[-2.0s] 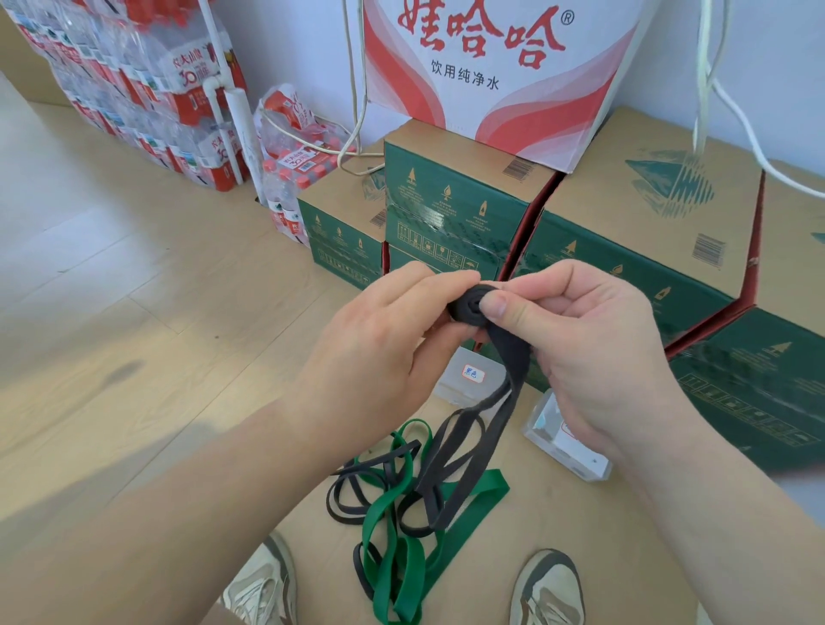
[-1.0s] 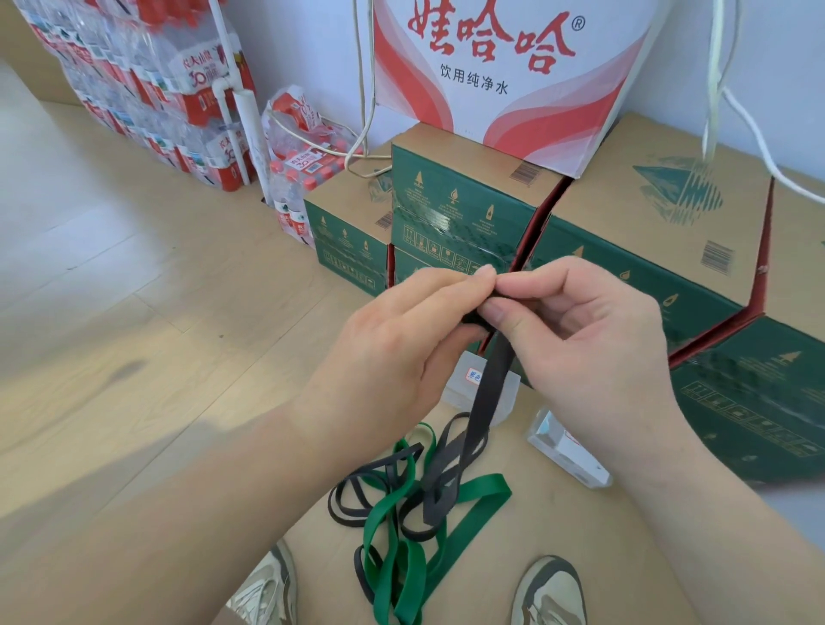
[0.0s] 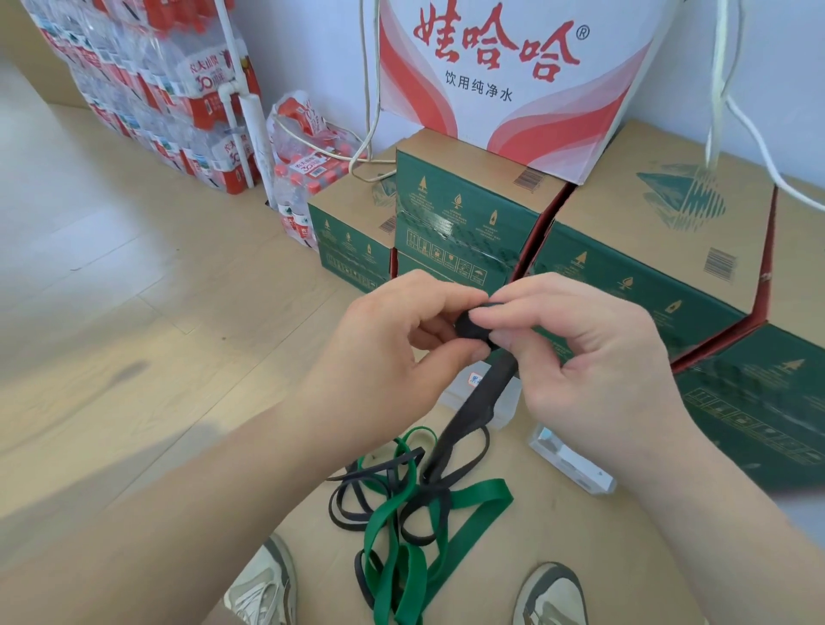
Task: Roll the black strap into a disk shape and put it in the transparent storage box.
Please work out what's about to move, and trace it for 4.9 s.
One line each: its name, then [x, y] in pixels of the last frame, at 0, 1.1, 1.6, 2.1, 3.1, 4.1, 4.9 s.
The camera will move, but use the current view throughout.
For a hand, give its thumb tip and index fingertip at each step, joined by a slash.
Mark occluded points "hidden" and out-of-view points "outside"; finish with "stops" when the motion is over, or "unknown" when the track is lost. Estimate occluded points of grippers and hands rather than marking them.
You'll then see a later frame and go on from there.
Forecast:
wide black strap: [476, 323] [478, 310] [474, 338] [468, 293] [465, 308] [468, 312] [479, 352]
left hand: [472, 347]/[488, 299] [467, 337]/[464, 304] [462, 353]/[476, 318] [457, 315]/[455, 288] [463, 339]/[454, 313] [446, 321]/[451, 301] [463, 368]/[459, 353]
right hand: [505, 330]/[478, 319] [501, 313]/[478, 300] [480, 343]/[460, 327] [502, 321]/[486, 278] [492, 326]/[474, 291] [496, 339]/[477, 310] [497, 364]/[486, 364]

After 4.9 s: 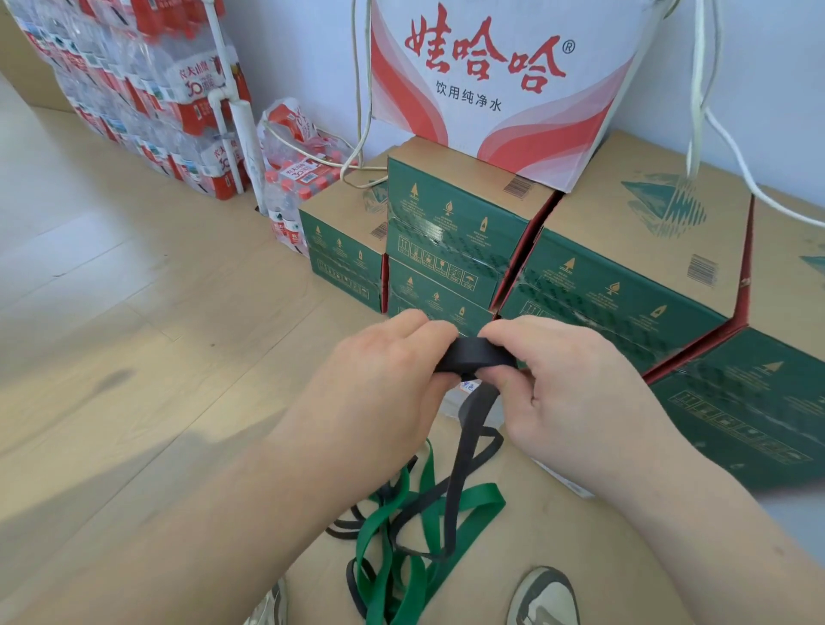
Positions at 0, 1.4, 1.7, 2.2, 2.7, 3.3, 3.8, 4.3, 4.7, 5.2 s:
wide black strap: [473, 356] [453, 331] [460, 347] [458, 354] [456, 328] [457, 359] [450, 326] [456, 348] [454, 339] [460, 340]
left hand: [458, 371]/[453, 356] [441, 346]/[446, 326] [447, 373]/[458, 340] [446, 367]/[465, 344] [440, 345]/[440, 322] [446, 372]/[458, 331] [432, 336]/[428, 309] [436, 359]/[440, 320] [435, 346]/[434, 323] [440, 361]/[441, 326]
right hand: [491, 367]/[480, 367] [488, 357]/[474, 312] [490, 360]/[476, 333] [484, 364]/[470, 338] [494, 341]/[486, 308] [483, 365]/[473, 351] [491, 344]/[485, 299] [489, 348]/[477, 336] [484, 355]/[474, 306] [498, 345]/[480, 324]

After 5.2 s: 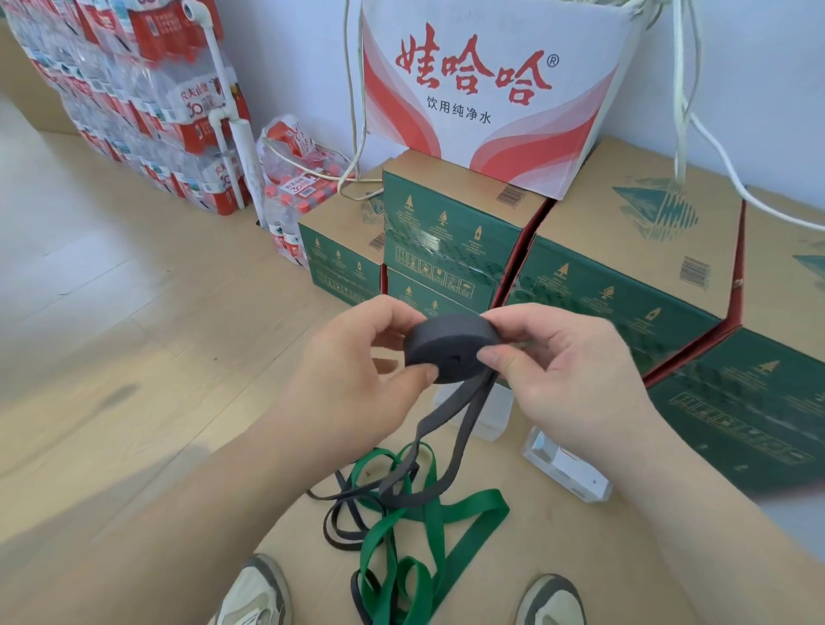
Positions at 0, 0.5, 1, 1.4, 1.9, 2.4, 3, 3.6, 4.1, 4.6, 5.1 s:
wide black strap: [451, 348] [444, 343] [446, 365] [444, 348] [445, 364] [447, 319] [443, 366] [448, 369] [446, 350] [456, 367] [449, 345]
left hand: [433, 370]/[432, 335] [422, 348]/[421, 320] [436, 373]/[448, 341] [424, 356]/[420, 333] [429, 368]/[451, 343] [415, 327]/[414, 301] [425, 352]/[438, 324] [428, 372]/[442, 319] [413, 339]/[418, 324] [430, 370]/[445, 337] [410, 340]/[419, 319]
right hand: [489, 352]/[471, 332] [483, 353]/[476, 313] [480, 366]/[470, 358] [479, 353]/[463, 327] [469, 368]/[460, 358] [490, 340]/[479, 320] [477, 355]/[466, 325] [483, 371]/[473, 360] [487, 359]/[469, 323] [485, 361]/[472, 354] [490, 359]/[475, 327]

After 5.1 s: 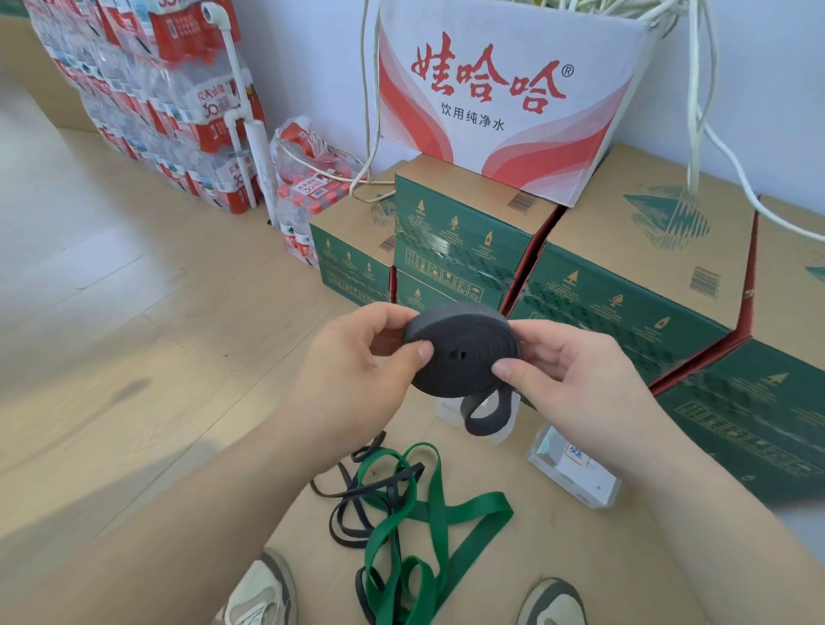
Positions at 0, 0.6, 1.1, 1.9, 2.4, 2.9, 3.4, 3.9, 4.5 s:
wide black strap: [460, 350] [463, 387] [451, 354] [472, 376] [466, 385] [456, 380] [480, 358] [471, 364] [463, 423]
left hand: [422, 345]/[432, 324] [447, 386]/[462, 354] [416, 344]/[425, 326] [450, 371]/[448, 334] [437, 367]/[450, 351] [422, 362]/[438, 346] [445, 334]/[462, 323] [453, 348]/[456, 340] [453, 411]/[460, 402]
right hand: [500, 366]/[486, 334] [492, 391]/[479, 374] [505, 353]/[503, 335] [502, 352]/[507, 351] [479, 359]/[496, 342] [482, 370]/[489, 358] [498, 331]/[516, 326] [490, 344]/[494, 341] [474, 406]/[474, 398]

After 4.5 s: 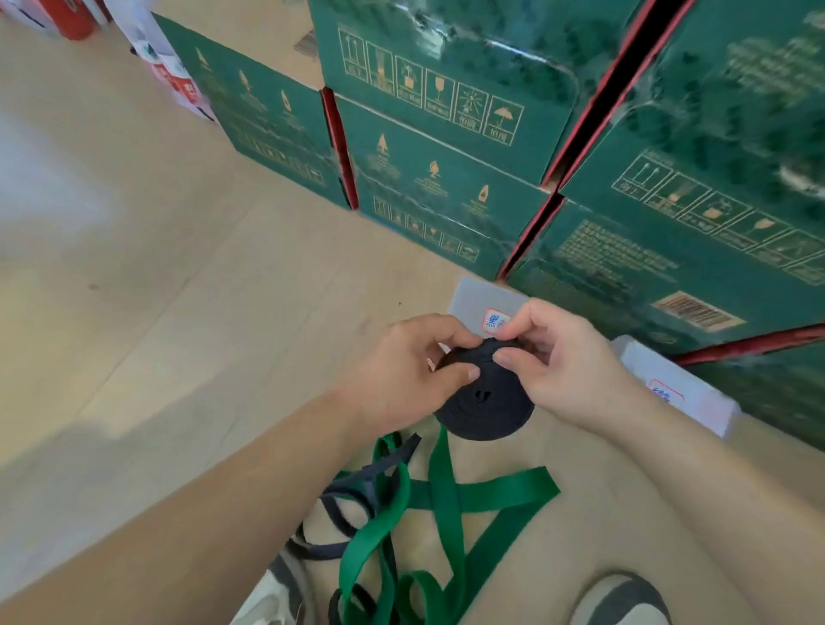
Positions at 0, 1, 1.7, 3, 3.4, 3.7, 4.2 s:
wide black strap: [483, 392] [446, 407] [494, 336] [501, 386] [500, 399] [499, 410] [486, 412]
transparent storage box with hinged lid: [487, 313] [487, 313] [523, 363] [524, 386] [521, 397] [525, 407] [513, 412]
left hand: [464, 369]/[475, 355] [435, 394]/[439, 375] [482, 328]/[488, 306] [492, 369]/[513, 349] [495, 384]/[516, 362] [495, 396]/[516, 378] [470, 385]/[474, 385]
right hand: [501, 355]/[503, 346] [490, 376]/[497, 304] [531, 310]/[527, 291] [538, 367]/[536, 355] [532, 388]/[528, 378] [531, 391]/[527, 398] [518, 394]/[518, 408]

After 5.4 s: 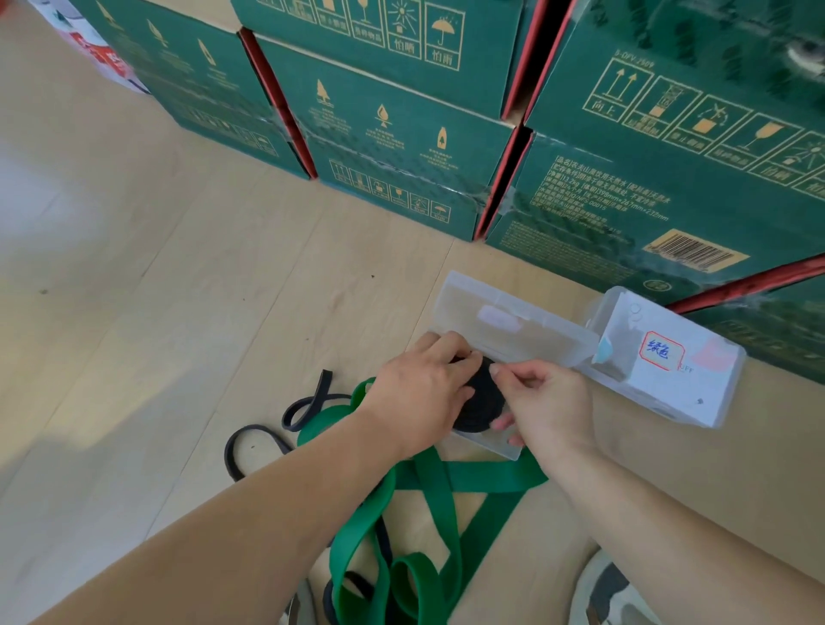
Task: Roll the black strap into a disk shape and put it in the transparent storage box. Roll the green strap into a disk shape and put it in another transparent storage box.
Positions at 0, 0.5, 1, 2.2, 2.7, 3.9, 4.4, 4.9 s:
wide black strap: [477, 394] [475, 394] [478, 392] [472, 379] [476, 345] [477, 348] [456, 315] [453, 317]
transparent storage box with hinged lid: [496, 387] [495, 384] [496, 387] [487, 366] [483, 323] [482, 328] [472, 294] [469, 295]
thin black strap: [304, 415] [304, 415] [304, 415] [304, 415] [304, 415] [304, 415] [304, 415] [312, 513]
left hand: [466, 391]/[472, 364] [470, 391]/[481, 348] [472, 404]/[480, 345] [439, 389]/[450, 377] [441, 358]/[466, 329] [442, 364]/[469, 331] [399, 355]/[410, 327] [359, 432]/[348, 423]
right hand: [497, 365]/[495, 375] [491, 392]/[487, 368] [483, 440]/[496, 365] [495, 399]/[502, 347] [466, 358]/[489, 303] [466, 375]/[492, 306] [448, 349]/[476, 305] [386, 408]/[395, 394]

